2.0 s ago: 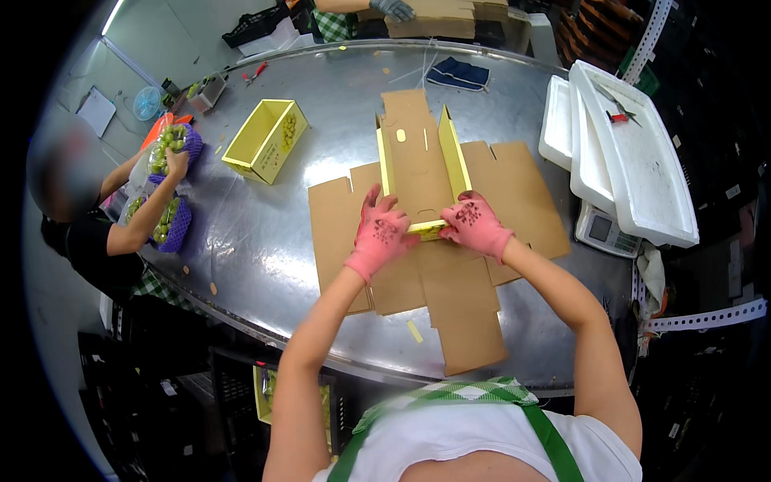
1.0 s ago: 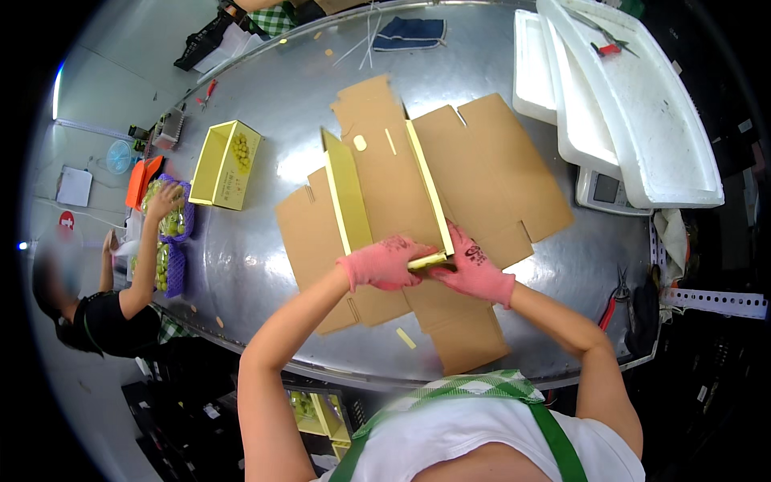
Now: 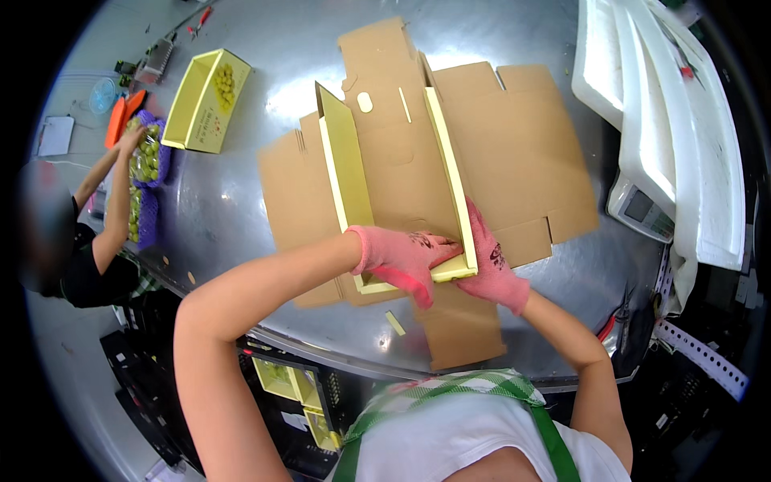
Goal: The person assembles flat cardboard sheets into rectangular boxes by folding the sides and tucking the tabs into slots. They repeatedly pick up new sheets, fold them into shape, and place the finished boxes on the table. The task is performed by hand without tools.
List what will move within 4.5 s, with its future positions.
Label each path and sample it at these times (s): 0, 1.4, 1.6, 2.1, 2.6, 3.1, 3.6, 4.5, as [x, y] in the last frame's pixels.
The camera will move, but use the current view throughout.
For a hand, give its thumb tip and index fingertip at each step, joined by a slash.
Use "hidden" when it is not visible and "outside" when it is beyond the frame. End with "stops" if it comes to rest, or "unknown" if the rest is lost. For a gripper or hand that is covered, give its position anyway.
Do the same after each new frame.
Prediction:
yellow cardboard box: [398, 187] [403, 194] [410, 197] [428, 200] [416, 190] [419, 221] [432, 241] [432, 302]
left hand: [425, 302]/[451, 263] [408, 309]/[413, 223] [339, 252]/[342, 211] [379, 251]/[379, 223] [352, 255]/[347, 218] [353, 251]/[367, 221] [382, 182]/[372, 148] [435, 266]/[431, 252]
right hand: [439, 267]/[461, 198] [484, 295]/[490, 224] [427, 316]/[406, 269] [425, 304]/[404, 281] [410, 295]/[394, 249] [479, 255]/[476, 213] [455, 179]/[451, 135] [471, 149]/[431, 155]

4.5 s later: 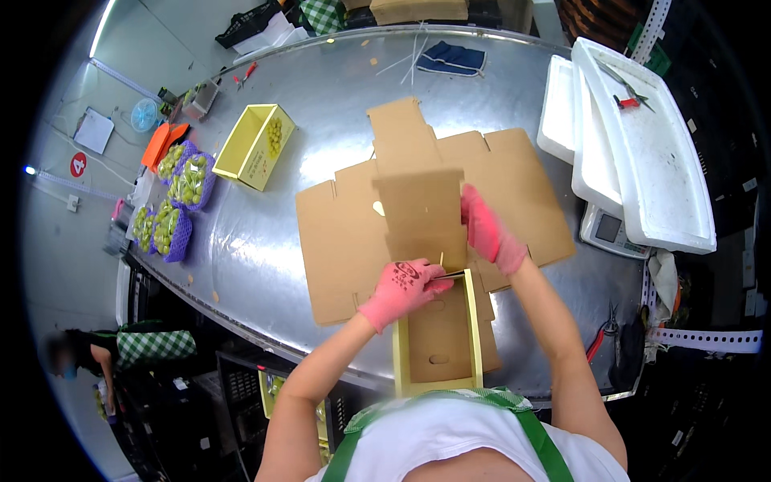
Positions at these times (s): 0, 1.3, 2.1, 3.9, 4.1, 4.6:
yellow cardboard box: [436, 316] [434, 331] [438, 326] [447, 331] [448, 328] [461, 321]
left hand: [439, 286]/[435, 277] [462, 276]/[449, 236] [454, 269]/[457, 244] [368, 265]/[386, 253] [385, 271]/[396, 252] [378, 314]/[372, 297]
right hand: [463, 191]/[436, 200] [483, 243]/[464, 227] [489, 246]/[458, 245] [475, 242]/[468, 217] [470, 243]/[455, 236] [507, 336]/[501, 325]

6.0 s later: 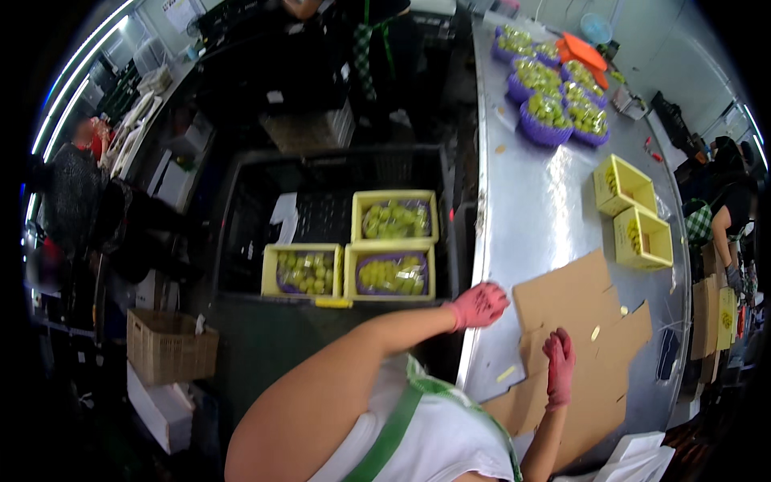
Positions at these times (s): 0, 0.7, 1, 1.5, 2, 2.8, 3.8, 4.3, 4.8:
yellow cardboard box: [584, 368] [584, 368] [584, 368] [584, 368] [578, 371] [581, 368] [576, 367] [576, 383] [568, 387]
left hand: [499, 312]/[498, 307] [494, 322]/[495, 316] [492, 317]/[491, 311] [482, 304]/[483, 301] [531, 274]/[529, 243] [562, 272]/[557, 244] [556, 325]/[560, 289] [540, 379]/[555, 369] [503, 355]/[521, 361]
right hand: [556, 339]/[556, 330] [512, 384]/[532, 379] [486, 437]/[500, 437] [517, 446]/[524, 443] [564, 441]/[564, 452] [569, 449]/[566, 453] [573, 407]/[573, 412] [576, 395]/[597, 388] [548, 436]/[553, 421]

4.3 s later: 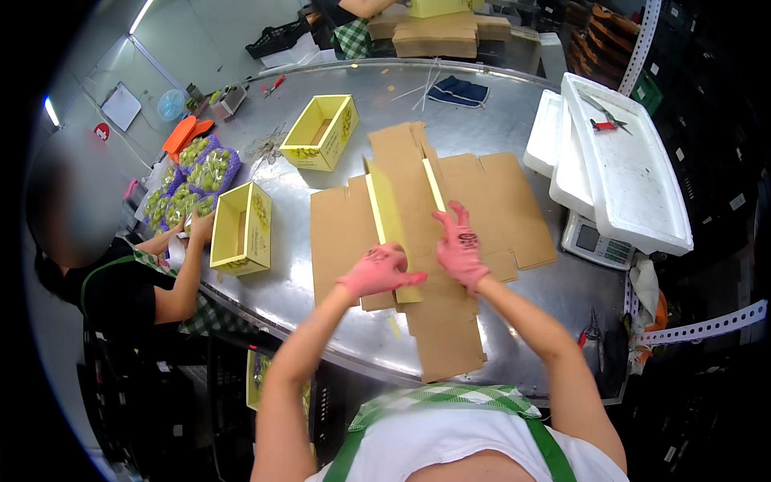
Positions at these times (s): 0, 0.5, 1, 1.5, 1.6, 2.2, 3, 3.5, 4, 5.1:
yellow cardboard box: [422, 247] [420, 260] [407, 237] [406, 251] [404, 264] [419, 302] [434, 264] [442, 250] [441, 257] [429, 247]
left hand: [410, 288]/[409, 265] [377, 328]/[387, 308] [313, 231]/[322, 222] [284, 252]/[310, 254] [299, 262]/[316, 269] [400, 382]/[426, 371] [429, 308]/[407, 285] [442, 305]/[429, 292] [427, 288]/[425, 298] [400, 308]/[383, 277]
right hand: [444, 238]/[441, 212] [491, 270]/[470, 267] [496, 196]/[476, 185] [499, 217]/[495, 216] [492, 242]/[491, 231] [471, 360]/[442, 361] [467, 306]/[468, 295] [466, 308]/[454, 283] [448, 318]/[438, 310] [405, 322]/[405, 312]

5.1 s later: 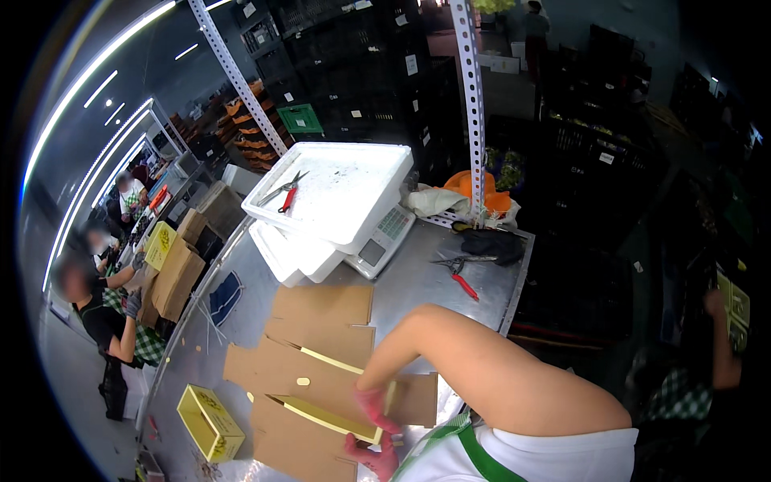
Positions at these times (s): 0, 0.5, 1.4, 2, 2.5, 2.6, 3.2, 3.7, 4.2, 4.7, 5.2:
yellow cardboard box: [331, 392] [330, 394] [340, 395] [332, 393] [329, 399] [329, 397] [337, 404] [347, 400] [352, 400] [369, 416] [389, 431]
left hand: [381, 432]/[346, 436] [389, 431]/[350, 435] [395, 428]/[350, 423] [401, 415]/[385, 392] [402, 421]/[406, 406] [401, 420]/[406, 408] [409, 431]/[415, 413] [419, 425]/[427, 402] [308, 393]/[272, 393] [322, 420]/[309, 400] [353, 411]/[346, 400]
right hand: [392, 432]/[386, 428] [397, 432]/[391, 428] [411, 427]/[408, 426] [378, 385]/[368, 364] [386, 404]/[374, 389] [387, 406]/[374, 389] [392, 414]/[376, 397] [389, 396]/[378, 375] [337, 365]/[332, 335] [347, 368]/[330, 366] [348, 390]/[341, 386]

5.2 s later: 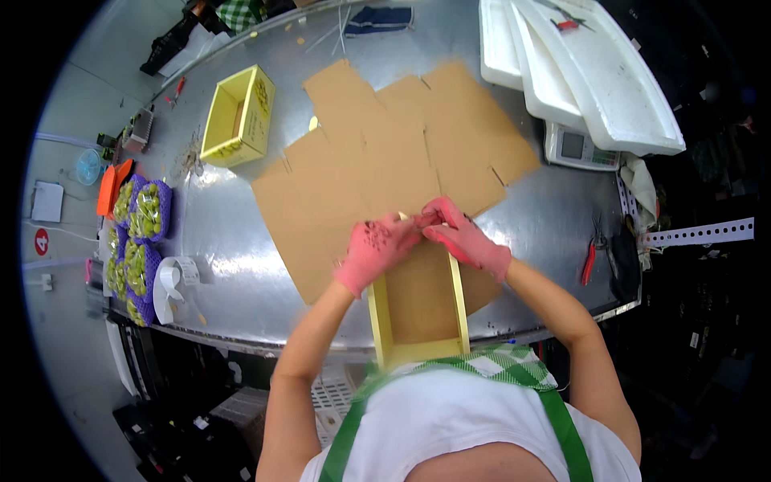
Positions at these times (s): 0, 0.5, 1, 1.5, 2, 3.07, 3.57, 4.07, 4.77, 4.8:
yellow cardboard box: [417, 295] [420, 289] [419, 298] [410, 292] [409, 288] [426, 282] [438, 281] [433, 281] [430, 278] [428, 267]
left hand: [410, 244]/[414, 226] [402, 231]/[401, 223] [397, 268]/[398, 226] [434, 238]/[421, 190] [426, 223]/[428, 199] [359, 210]/[387, 209] [365, 218]/[393, 212] [329, 228]/[343, 205] [406, 302]/[388, 269] [404, 298]/[381, 262]
right hand: [430, 222]/[424, 209] [436, 186]/[419, 190] [431, 252]/[423, 220] [428, 225]/[427, 199] [446, 221]/[432, 212] [394, 230]/[378, 201] [393, 226]/[377, 207] [497, 169]/[484, 157] [485, 291]/[473, 273] [484, 285]/[472, 266]

